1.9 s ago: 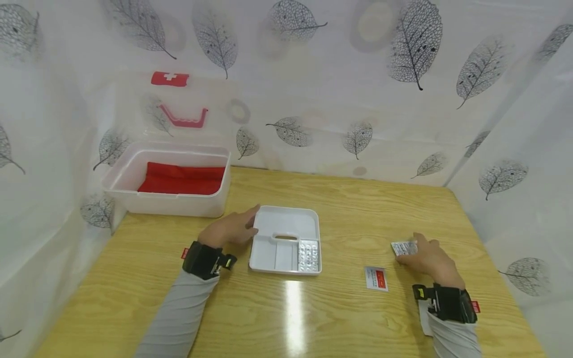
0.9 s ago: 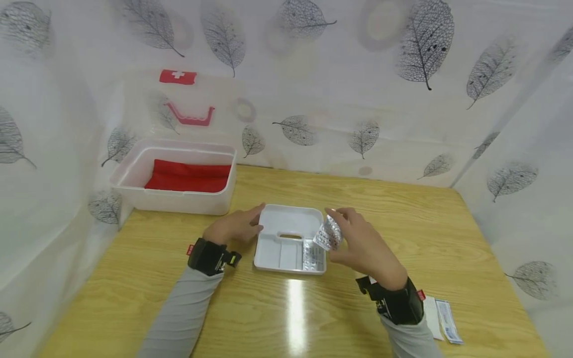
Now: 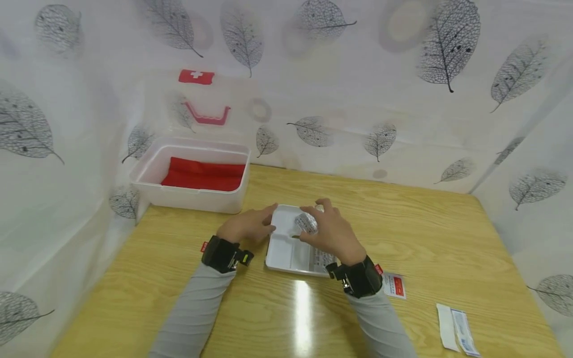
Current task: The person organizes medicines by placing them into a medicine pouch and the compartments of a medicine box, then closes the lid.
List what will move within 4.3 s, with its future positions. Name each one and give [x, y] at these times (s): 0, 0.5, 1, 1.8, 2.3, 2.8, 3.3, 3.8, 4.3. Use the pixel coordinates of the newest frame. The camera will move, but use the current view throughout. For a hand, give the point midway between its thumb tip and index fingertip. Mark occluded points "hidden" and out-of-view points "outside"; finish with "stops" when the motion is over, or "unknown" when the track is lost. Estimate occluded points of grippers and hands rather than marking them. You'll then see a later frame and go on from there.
silver pill blister pack: [305, 224] [289, 220] stops
red and white sachet: [395, 285] [395, 285] [395, 285] [395, 285] [395, 285] [390, 284] [380, 277] [361, 262] [354, 249]
right hand: [301, 221] [307, 218] [311, 216] [351, 234] [384, 267] [387, 275] [380, 269] [366, 256] [351, 253]

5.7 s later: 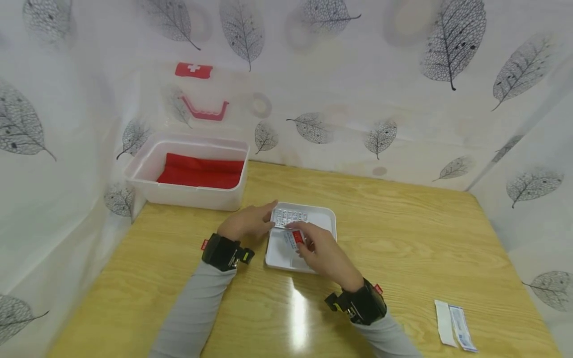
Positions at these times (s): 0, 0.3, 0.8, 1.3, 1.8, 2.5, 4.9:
red and white sachet: [295, 239] [288, 248] [283, 251] stops
right hand: [292, 236] [286, 245] [280, 243] [283, 255] [284, 262] [313, 258] [433, 307]

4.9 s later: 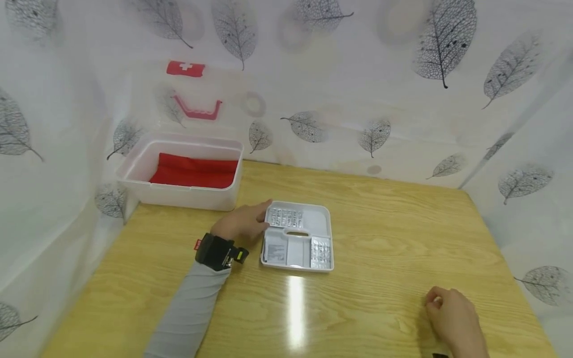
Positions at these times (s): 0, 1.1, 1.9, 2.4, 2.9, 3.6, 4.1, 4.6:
blue and white wrapped adhesive bandage: [454, 324] [454, 324] [454, 324] [454, 324] [454, 324] [454, 324] [443, 327] [442, 326]
right hand: [426, 303] [305, 237] [298, 242] [297, 244] [320, 236] [428, 285] [434, 315] [430, 317]

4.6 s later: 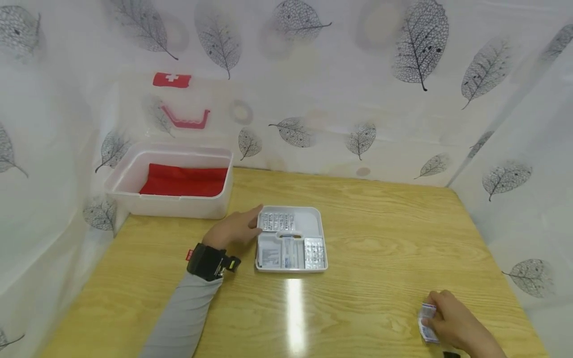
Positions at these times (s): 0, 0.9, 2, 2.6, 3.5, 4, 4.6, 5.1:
blue and white wrapped adhesive bandage: [428, 323] [345, 260] [289, 239] [288, 249] stops
left hand: [262, 218] [262, 218] [262, 217] [261, 217] [262, 216] [261, 216] [284, 233] [278, 232]
right hand: [420, 315] [344, 254] [293, 237] [294, 245] [296, 239] [314, 226] [318, 220] [330, 214]

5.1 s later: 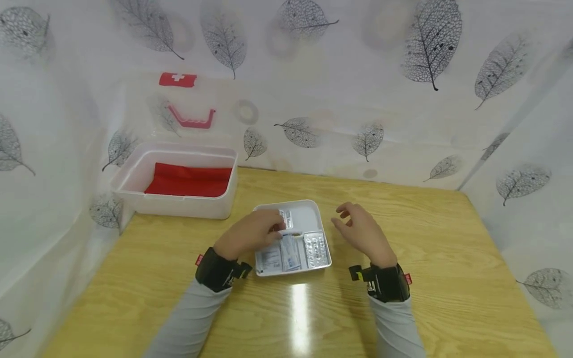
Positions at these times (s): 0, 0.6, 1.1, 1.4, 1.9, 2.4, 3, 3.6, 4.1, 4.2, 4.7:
silver pill blister pack: [286, 218] hidden hidden hidden hidden hidden hidden hidden [140, 177] [140, 177] [150, 185]
red and white sachet: [269, 260] [259, 238] [191, 192] [167, 182] [163, 176] [168, 181] [166, 178] [168, 185] [167, 186] [167, 186] [180, 192]
blue and white wrapped adhesive bandage: [290, 253] [278, 217] [196, 170] [171, 161] [169, 156] [172, 162] [172, 164] [175, 169] [175, 170] [175, 170] [188, 174]
white compartment tray: [291, 237] [267, 209] [179, 168] [153, 160] [152, 156] [156, 161] [159, 164] [161, 169] [161, 170] [161, 170] [172, 175]
left hand: [281, 234] [255, 207] [172, 168] [147, 160] [145, 155] [150, 160] [151, 162] [153, 167] [132, 159] [127, 160] [137, 166]
right hand: [334, 216] [325, 221] [262, 211] [229, 205] [222, 204] [221, 204] [221, 204] [221, 205] [221, 205] [221, 205] [235, 204]

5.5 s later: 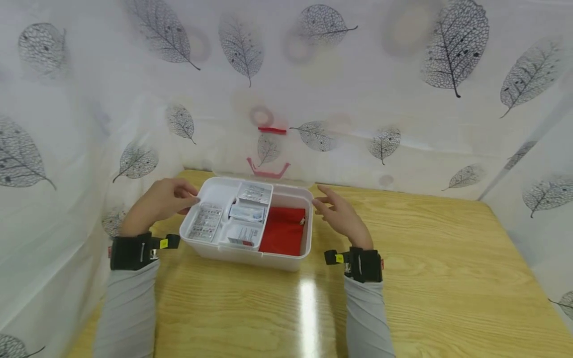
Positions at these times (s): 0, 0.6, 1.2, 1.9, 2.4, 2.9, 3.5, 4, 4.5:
silver pill blister pack: [206, 222] [223, 230] [248, 241] [276, 252] [279, 254] [279, 254] [279, 254] [279, 254] hidden
red and white sachet: [242, 236] [261, 245] [290, 257] [321, 272] [328, 278] stops
blue and white wrapped adhesive bandage: [247, 212] [266, 222] [292, 233] [321, 244] [322, 245] [322, 245] hidden hidden hidden
white compartment tray: [228, 213] [246, 222] [272, 232] [300, 244] [307, 250] stops
first aid box with clear hinged lid: [248, 223] [266, 232] [294, 242] [323, 253] [323, 253] [324, 253] [326, 255] [330, 255] [334, 254]
left hand: [196, 198] [215, 204] [243, 209] [274, 205] [273, 203] [274, 198] [273, 204] [277, 226] [320, 261]
right hand: [315, 193] [331, 203] [356, 212] [384, 224] [385, 223] [389, 220] unknown

